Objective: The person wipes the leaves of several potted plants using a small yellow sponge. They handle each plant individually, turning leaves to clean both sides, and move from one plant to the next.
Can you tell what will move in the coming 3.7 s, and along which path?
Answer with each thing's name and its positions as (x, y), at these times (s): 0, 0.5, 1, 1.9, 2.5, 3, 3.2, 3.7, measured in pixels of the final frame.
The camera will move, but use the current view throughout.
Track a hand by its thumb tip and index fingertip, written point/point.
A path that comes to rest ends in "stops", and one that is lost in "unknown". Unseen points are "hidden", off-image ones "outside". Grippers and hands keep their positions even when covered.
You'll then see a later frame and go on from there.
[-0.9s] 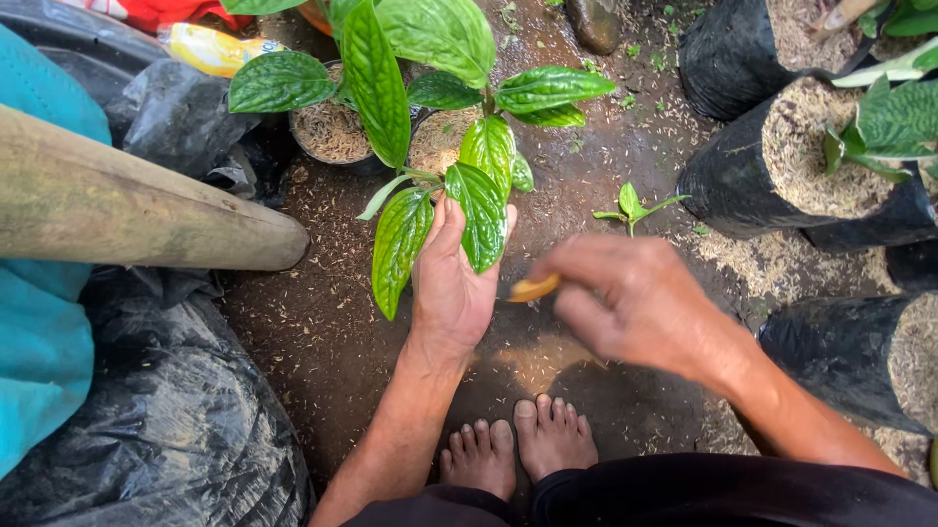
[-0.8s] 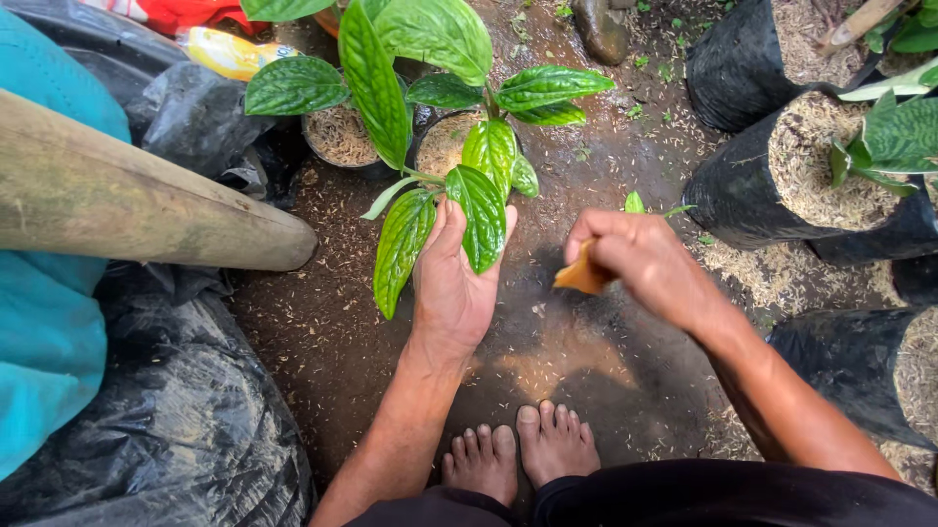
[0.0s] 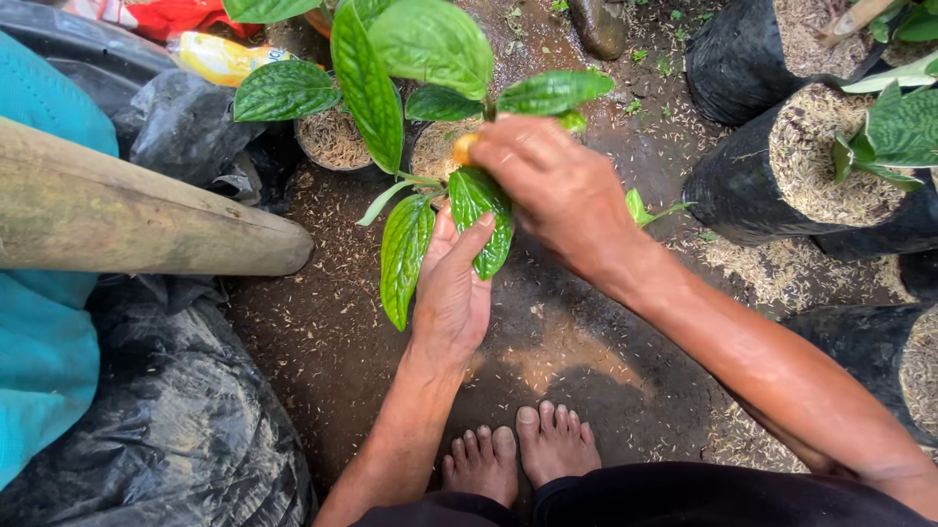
small yellow-orange sponge: (465, 148) (480, 228) (520, 222) outside (463, 151) (426, 164) (531, 145) (618, 111)
potted plant with long light-green leaves: (446, 148) (446, 148) (456, 144) outside stops
potted plant with rounded dark-green leaves: (334, 133) (334, 133) (334, 133) (334, 133) (334, 133) (361, 132) (477, 100) (570, 67)
left hand: (486, 219)/(476, 178) (483, 234)/(477, 176) (451, 282)/(461, 270) (403, 272)/(414, 262) (403, 265)/(417, 256) (399, 265)/(412, 255) (399, 266)/(415, 255) (418, 277)/(435, 267)
right hand: (509, 176)/(475, 139) (532, 255)/(508, 237) (513, 186)/(509, 181) outside (449, 97)/(450, 111) (420, 111)/(426, 128) (536, 104)/(521, 93) (623, 66)/(610, 87)

